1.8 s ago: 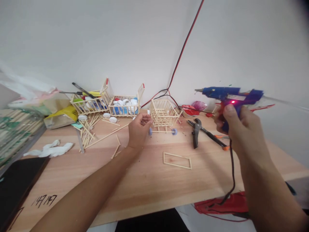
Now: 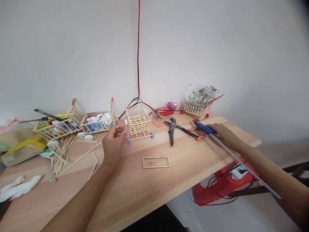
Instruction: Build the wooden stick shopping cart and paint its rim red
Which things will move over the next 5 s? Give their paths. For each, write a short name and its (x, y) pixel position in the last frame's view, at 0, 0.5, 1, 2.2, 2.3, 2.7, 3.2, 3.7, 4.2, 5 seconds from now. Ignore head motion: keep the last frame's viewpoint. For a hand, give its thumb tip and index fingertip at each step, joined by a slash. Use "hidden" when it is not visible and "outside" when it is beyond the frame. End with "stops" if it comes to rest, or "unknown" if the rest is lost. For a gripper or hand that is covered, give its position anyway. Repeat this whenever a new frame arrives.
rectangular wooden stick frame: (156, 162) (156, 162) (156, 162) (144, 140) (143, 139) (141, 119) (143, 113) (143, 113) (143, 115) (143, 116)
left hand: (126, 130)/(124, 128) (126, 139)/(128, 144) (31, 101)/(60, 104) (118, 154)/(123, 143) (124, 149)/(130, 139) (127, 119)/(131, 117) (129, 115)/(133, 113) (125, 117)/(131, 115) (127, 118)/(131, 120) (128, 119)/(131, 120)
right hand: (209, 133)/(205, 129) (214, 135)/(207, 126) (186, 162)/(180, 161) (160, 144)/(161, 146) (157, 141)/(158, 143) (156, 118)/(156, 120) (155, 113)/(154, 113) (156, 113)/(155, 113) (154, 114)/(153, 114) (153, 115)/(152, 114)

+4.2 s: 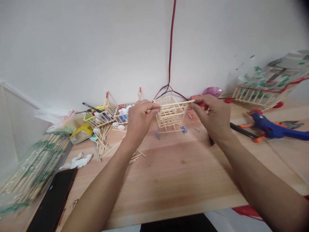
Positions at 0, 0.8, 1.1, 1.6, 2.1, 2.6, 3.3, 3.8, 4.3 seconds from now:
left hand: (158, 109)/(162, 111) (158, 111)/(162, 112) (159, 110)/(162, 112) (157, 112)/(160, 106) (162, 118)/(159, 117) (161, 118)/(160, 117) (161, 117)/(159, 116) (159, 115)/(156, 109) (157, 112)/(160, 112)

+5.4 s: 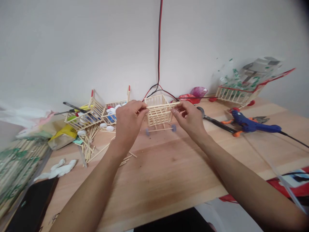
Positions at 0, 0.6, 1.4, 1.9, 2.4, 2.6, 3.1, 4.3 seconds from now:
right hand: (173, 110)/(174, 110) (173, 110)/(176, 104) (177, 104)/(171, 104) (177, 104)/(170, 104) (175, 103)/(170, 103) (175, 103)/(170, 103) (176, 103)/(170, 103) (178, 104)/(173, 98)

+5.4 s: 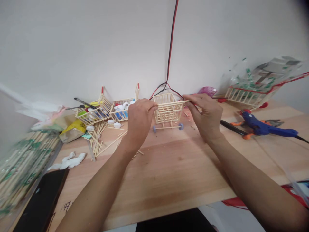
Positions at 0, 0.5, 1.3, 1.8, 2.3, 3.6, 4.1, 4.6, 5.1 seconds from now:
right hand: (188, 102)/(182, 96) (188, 102)/(182, 97) (190, 103)/(185, 96) (188, 103)/(183, 100) (188, 103)/(182, 99) (189, 102)/(184, 101) stops

